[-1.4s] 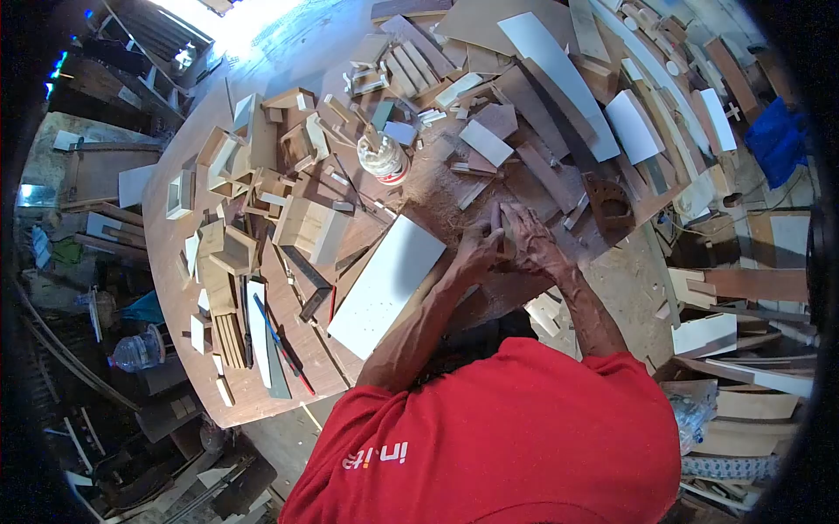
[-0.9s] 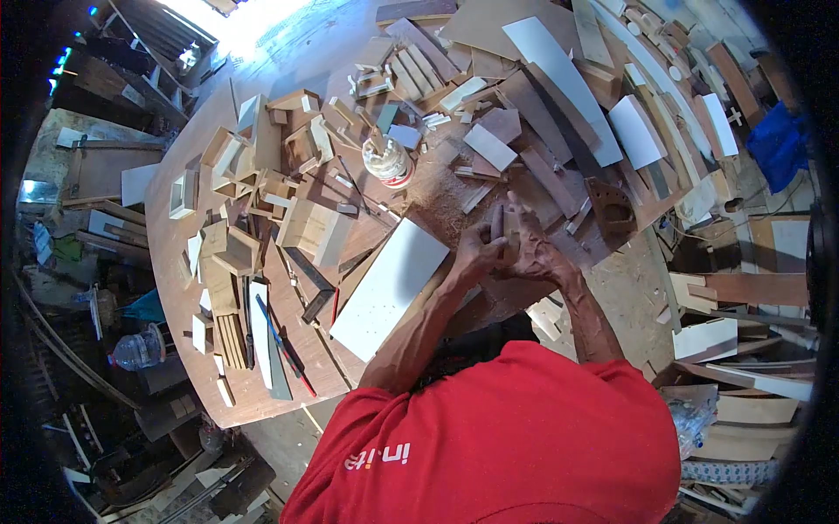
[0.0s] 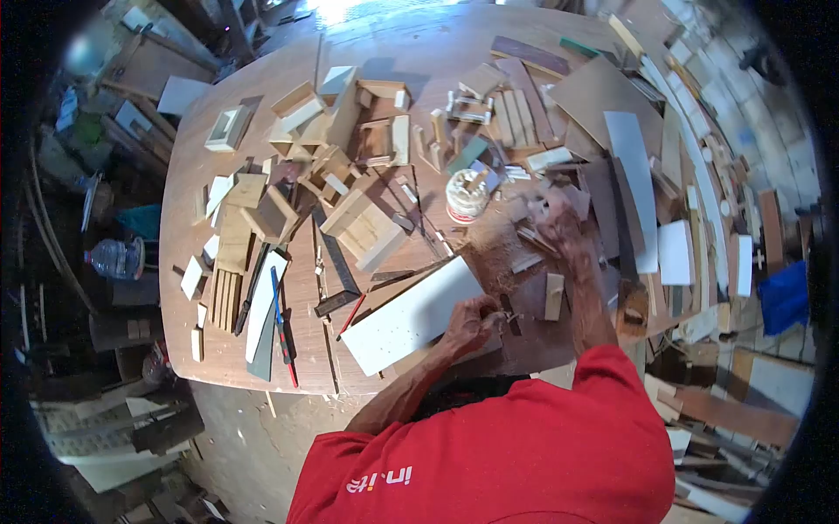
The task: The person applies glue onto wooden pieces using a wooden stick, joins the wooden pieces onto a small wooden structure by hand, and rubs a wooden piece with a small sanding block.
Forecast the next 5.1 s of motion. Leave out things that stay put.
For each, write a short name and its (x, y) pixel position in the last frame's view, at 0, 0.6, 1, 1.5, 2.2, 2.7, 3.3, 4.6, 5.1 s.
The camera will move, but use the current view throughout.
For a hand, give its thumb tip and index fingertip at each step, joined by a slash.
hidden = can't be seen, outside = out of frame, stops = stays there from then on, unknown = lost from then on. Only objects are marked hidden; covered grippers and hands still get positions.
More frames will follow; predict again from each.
green sanding block: (465, 156) (470, 163) (526, 167) (517, 289) (503, 301) (492, 304) (462, 302) (456, 299) (465, 303)
tiny wooden piece: (498, 317) (458, 302) (462, 305) hidden hidden hidden hidden hidden hidden
left hand: (498, 312)/(496, 307) (468, 298)/(467, 296) (470, 304)/(468, 298) (488, 287)/(495, 274) (479, 323)/(485, 306) (495, 337)/(482, 303) (440, 302)/(436, 280) (424, 289)/(438, 282) (436, 293)/(456, 289)
right hand: (534, 204)/(538, 192) (497, 152)/(478, 144) (543, 179)/(544, 163) (522, 306)/(531, 284) (523, 303)/(536, 281) (517, 288)/(510, 293) (513, 310)/(498, 296) (498, 314)/(487, 303) (480, 330)/(477, 308)

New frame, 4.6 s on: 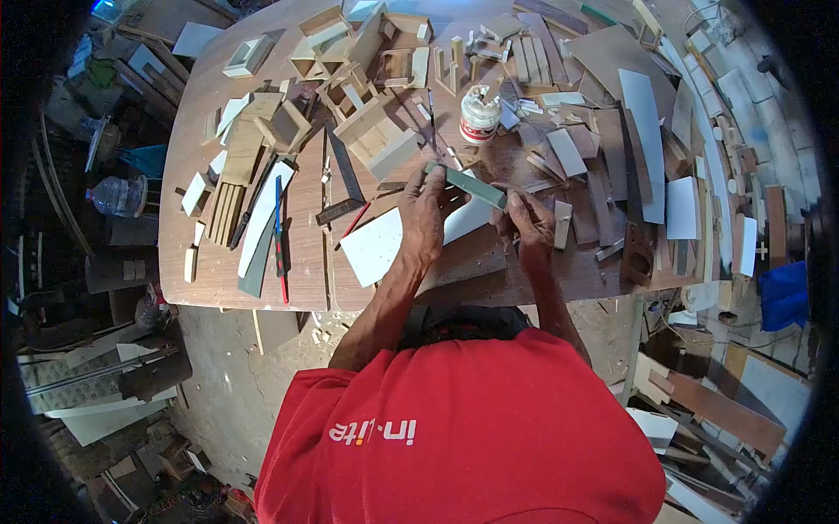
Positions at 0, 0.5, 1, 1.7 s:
green sanding block: (467, 185) (475, 190) (474, 195) (490, 191)
left hand: (435, 168)/(449, 167) (446, 181)/(466, 182) (451, 189)/(474, 193) (465, 197)/(465, 195)
right hand: (510, 198)/(498, 190) (492, 206)/(489, 185) (480, 209)/(481, 190) (523, 185)/(528, 178)

